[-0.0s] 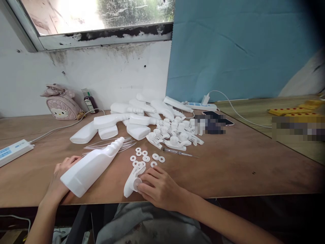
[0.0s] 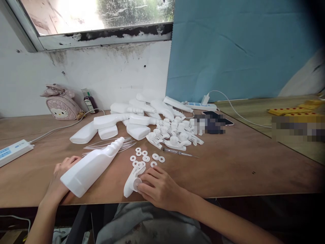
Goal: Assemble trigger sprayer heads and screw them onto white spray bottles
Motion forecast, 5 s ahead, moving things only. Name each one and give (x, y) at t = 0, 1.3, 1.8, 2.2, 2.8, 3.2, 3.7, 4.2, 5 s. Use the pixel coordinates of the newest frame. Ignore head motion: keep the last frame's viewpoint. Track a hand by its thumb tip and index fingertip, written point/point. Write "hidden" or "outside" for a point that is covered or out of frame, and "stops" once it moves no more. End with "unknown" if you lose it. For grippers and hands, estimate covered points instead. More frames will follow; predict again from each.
white spray bottle: (91, 167) (117, 161) stops
white trigger sprayer head: (134, 180) (138, 179) (138, 178) (139, 179) (138, 183) (142, 183) stops
thin white dip tube: hidden (30, 109) (91, 112) (120, 129) (119, 131) (128, 133) (104, 139) (99, 143) (100, 144)
left hand: (77, 166)/(84, 164) (60, 166)/(64, 157) (124, 168)/(123, 169) (136, 174)/(134, 174) (138, 173)/(134, 172) (138, 172)/(135, 167) (137, 173)/(136, 173) (137, 174)/(135, 173) (138, 175)/(139, 176)
right hand: (141, 188)/(142, 188) (144, 183)/(141, 178) (144, 182)/(141, 174) (142, 183)/(138, 169) (138, 190)/(139, 176) (137, 192)/(143, 179) (137, 191)/(143, 179) stops

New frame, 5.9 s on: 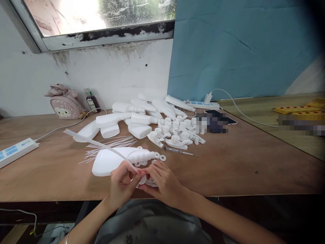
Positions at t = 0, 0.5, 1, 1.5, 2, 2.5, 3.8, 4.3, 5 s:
white spray bottle: (118, 159) (118, 159) (118, 159) (118, 159) (124, 158) (126, 158) (132, 162) (128, 161) (122, 163)
white trigger sprayer head: (145, 180) (145, 181) (143, 179) (150, 177) (210, 150) (283, 148) (180, 159) (177, 160) (174, 165)
thin white dip tube: (104, 146) (117, 147) (101, 146) (65, 173) (149, 136) (203, 148) hidden hidden hidden
left hand: (142, 173)/(138, 175) (143, 177)/(138, 179) (137, 172)/(133, 174) (139, 173)/(133, 176) (122, 164)/(115, 147) (121, 169)/(113, 149) (124, 175)/(118, 154) (123, 173)/(115, 154) (119, 173)/(112, 165)
right hand: (139, 186)/(144, 178) (139, 188)/(142, 176) (141, 189)/(141, 175) (151, 167)/(152, 159) (203, 133)/(208, 130) (253, 132)/(263, 126) (167, 169)/(176, 142) (165, 169)/(176, 143) (164, 157)/(167, 154)

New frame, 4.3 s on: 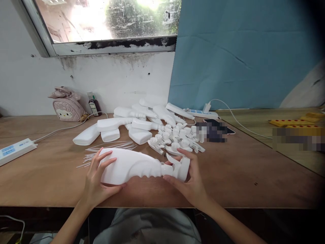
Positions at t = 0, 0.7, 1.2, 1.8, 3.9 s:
white spray bottle: (129, 167) (123, 168) (120, 166) (123, 173) (117, 175)
white trigger sprayer head: (178, 168) (175, 173) (177, 169) (178, 196) (174, 172)
left hand: (123, 179)/(116, 159) (119, 179)/(113, 170) (120, 184)/(104, 181) (96, 158)/(88, 151) (94, 189)/(89, 176)
right hand: (165, 176)/(177, 150) (165, 164)/(168, 161) (166, 176)/(172, 159) (168, 194)/(170, 191) (172, 157)/(159, 168)

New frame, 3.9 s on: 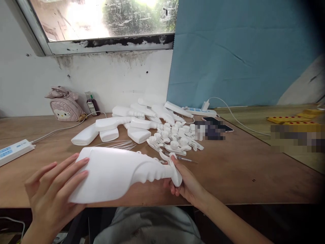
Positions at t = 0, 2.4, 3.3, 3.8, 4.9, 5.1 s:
white spray bottle: (116, 174) (49, 142) hidden hidden (66, 120) (66, 120)
white trigger sprayer head: (174, 171) (21, 109) hidden hidden (51, 94) (51, 94)
white ring washer: hidden hidden hidden (136, 169) (136, 170) (140, 179)
left hand: (93, 189)/(88, 176) (57, 133)/(37, 136) unknown
right hand: (171, 156)/(159, 166) (146, 198)/(143, 202) (147, 199)/(143, 201) (152, 187)/(149, 190) (158, 172)/(157, 157) (160, 166)/(158, 153)

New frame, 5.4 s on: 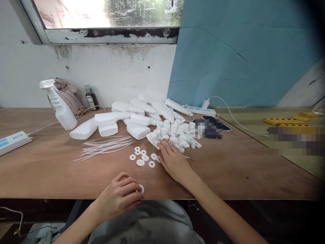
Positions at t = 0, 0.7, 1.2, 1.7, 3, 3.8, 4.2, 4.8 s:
white ring washer: (141, 188) (135, 188) (131, 179) (136, 180) (139, 184) stops
white trigger sprayer head: hidden (154, 153) (141, 170) (141, 173) (140, 185) (139, 187) stops
left hand: (140, 200)/(144, 196) (134, 189)/(133, 191) (135, 181)/(128, 185) (141, 184)/(132, 181) (140, 193)/(139, 185) (139, 192)/(142, 185) (142, 197)/(141, 187) (139, 194)/(141, 187)
right hand: (160, 155)/(157, 144) (163, 154)/(160, 156) (155, 172)/(149, 172) (152, 179)/(145, 179) (147, 191)/(139, 184) (144, 194)/(137, 184) (144, 193)/(137, 183) (145, 190)/(137, 185)

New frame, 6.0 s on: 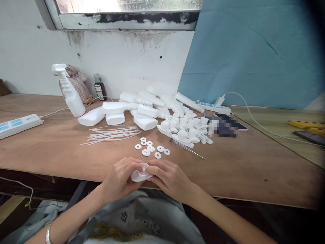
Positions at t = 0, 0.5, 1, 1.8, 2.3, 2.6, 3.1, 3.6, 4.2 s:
thin white dip tube: hidden hidden hidden hidden (118, 132) (117, 123) (145, 117) (119, 111) (125, 112)
left hand: (143, 178)/(146, 172) (140, 175)/(144, 164) (140, 176)/(146, 167) (101, 144)/(102, 139) (102, 140)/(101, 142) (104, 137)/(102, 137) (145, 147)/(144, 137) (146, 156)/(140, 151) (145, 157)/(139, 153)
right hand: (150, 177)/(144, 170) (152, 174)/(147, 161) stops

